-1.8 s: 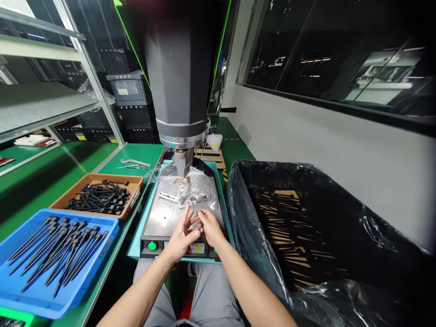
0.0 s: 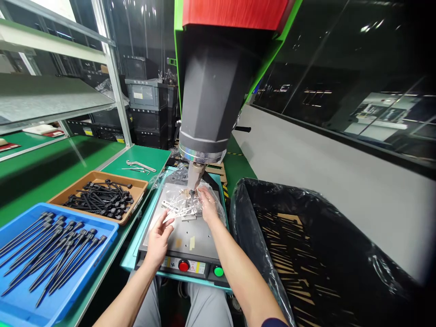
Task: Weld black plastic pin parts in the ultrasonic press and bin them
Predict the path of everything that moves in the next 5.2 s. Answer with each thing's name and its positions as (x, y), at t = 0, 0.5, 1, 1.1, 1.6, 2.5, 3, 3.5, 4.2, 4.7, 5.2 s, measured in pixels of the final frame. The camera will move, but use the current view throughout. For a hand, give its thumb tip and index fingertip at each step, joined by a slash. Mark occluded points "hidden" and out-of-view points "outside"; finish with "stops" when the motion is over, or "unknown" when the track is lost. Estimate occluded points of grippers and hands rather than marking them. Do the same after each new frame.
black plastic pin: (191, 195) (191, 195) (191, 195) (191, 195) (191, 195) (191, 195) (191, 195) (191, 195) (191, 195) (192, 194) (190, 249)
left hand: (172, 224)/(167, 211) (170, 229)/(161, 214) (166, 231)/(159, 218) (166, 233)/(158, 219) (168, 234)/(159, 220) (149, 256)/(141, 246) (142, 252)/(134, 244) (165, 250)/(157, 229) (183, 232)/(174, 209) (181, 227)/(172, 205) (181, 250)/(183, 232)
right hand: (201, 193)/(199, 189) (200, 209)/(199, 206) (198, 221)/(199, 212) (197, 223)/(198, 216) (204, 234)/(204, 225) (222, 269)/(230, 253) (225, 270)/(231, 254) (230, 259)/(230, 253) (195, 205)/(197, 192) (193, 192)/(194, 188) (187, 259)/(190, 247)

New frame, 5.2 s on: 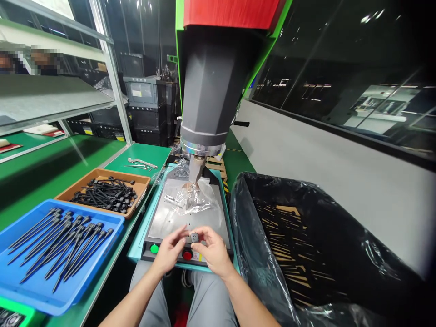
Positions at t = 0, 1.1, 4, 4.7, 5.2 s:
black plastic pin: hidden hidden hidden (182, 271) (215, 250)
small black plastic cap: hidden hidden (159, 257) (180, 262) hidden
left hand: (185, 238)/(186, 223) (113, 193)/(110, 197) (156, 267)/(157, 253) (176, 269)/(180, 259) (203, 238)/(192, 211)
right hand: (191, 245)/(194, 235) (202, 250)/(199, 242) unknown

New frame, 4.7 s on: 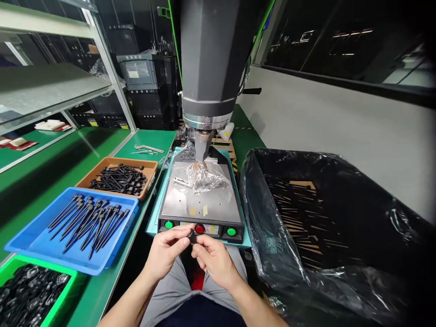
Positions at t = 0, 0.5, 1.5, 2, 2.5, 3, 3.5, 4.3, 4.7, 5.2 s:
clear plastic film sheet: (203, 177) (203, 177) (199, 172) (198, 174) (200, 175) (196, 171) (190, 170) (191, 178) (195, 179) (201, 174)
black plastic pin: (194, 242) (226, 224) (202, 167) stops
left hand: (189, 240)/(192, 232) (213, 213)/(200, 190) (198, 192)/(191, 175) (196, 192)/(190, 176) (199, 201)/(193, 184) (182, 194)/(176, 182) (176, 185)/(171, 171) (179, 196)/(169, 183) (184, 195)/(176, 181) (183, 216)/(184, 206)
right hand: (193, 242)/(194, 251) (225, 208)/(220, 203) (199, 167)/(201, 161) (199, 165)/(198, 162) (212, 160)/(210, 156) (206, 163)/(204, 163) (212, 168)/(208, 167) (214, 185)/(210, 183) (210, 200)/(208, 194) (227, 213)/(224, 210)

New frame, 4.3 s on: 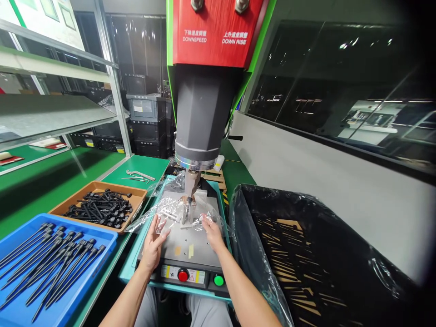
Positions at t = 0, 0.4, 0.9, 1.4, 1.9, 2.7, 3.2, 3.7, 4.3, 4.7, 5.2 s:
clear plastic film sheet: (180, 211) (183, 212) (189, 207) (189, 207) (189, 207) (189, 207) (189, 207) (184, 213) (182, 208) (179, 212) (178, 219)
black plastic pin: (189, 203) (189, 203) (189, 203) (189, 203) (189, 203) (189, 203) (189, 203) (189, 203) (191, 200) (184, 257) (174, 264)
left hand: (164, 232)/(156, 216) (169, 231)/(163, 214) (165, 257)/(168, 245) (145, 265)/(140, 253) (145, 267)/(141, 252) (156, 269)/(153, 259) (172, 231)/(169, 225) (169, 225)/(172, 224) (168, 221)/(169, 219) (164, 227)/(166, 226) (169, 268)/(169, 253)
right hand: (202, 221)/(199, 218) (197, 239)/(195, 231) (214, 256)/(211, 251) (223, 281)/(231, 266) (222, 282)/(231, 266) (223, 283)/(231, 267) (228, 278)/(232, 269) (186, 233)/(186, 223) (189, 200)/(189, 196) (182, 258)/(184, 248) (169, 273)/(173, 260)

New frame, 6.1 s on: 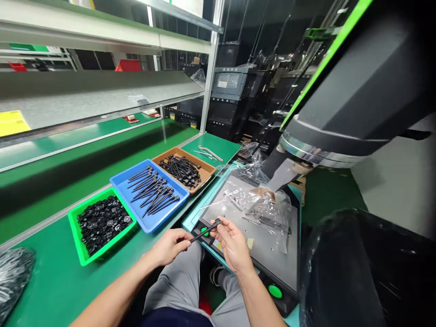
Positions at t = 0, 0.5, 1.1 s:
black plastic pin: (205, 232) (165, 204) (167, 203)
left hand: (190, 241)/(193, 243) (155, 213)/(156, 211) (160, 209)/(159, 211)
right hand: (220, 225)/(219, 219) (224, 237)/(220, 234) (226, 243)/(221, 241)

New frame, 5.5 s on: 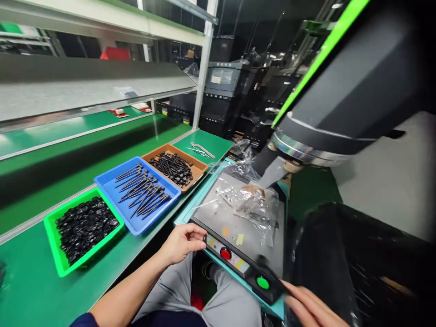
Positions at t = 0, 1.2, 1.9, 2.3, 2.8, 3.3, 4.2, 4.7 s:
clear plastic film sheet: (249, 201) (249, 201) (249, 201) (254, 202) (255, 202) (254, 197) (243, 199) (238, 186)
black plastic pin: (271, 273) (217, 269) (257, 276) (239, 259) (260, 211) (259, 191) stops
small black plastic cap: (205, 239) (216, 250) hidden hidden hidden hidden hidden hidden
left hand: (207, 248)/(207, 236) (214, 255)/(219, 248) (233, 222)/(229, 218) (242, 210)/(239, 211) (244, 207)/(240, 208) (242, 202)/(240, 204) (233, 207)/(231, 211) unknown
right hand: (271, 287)/(273, 278) (222, 281)/(213, 275) (265, 254)/(254, 243) (246, 243)/(240, 238) (256, 206)/(258, 201) (258, 187)/(260, 185) (275, 190)/(269, 185) (270, 191)/(265, 189)

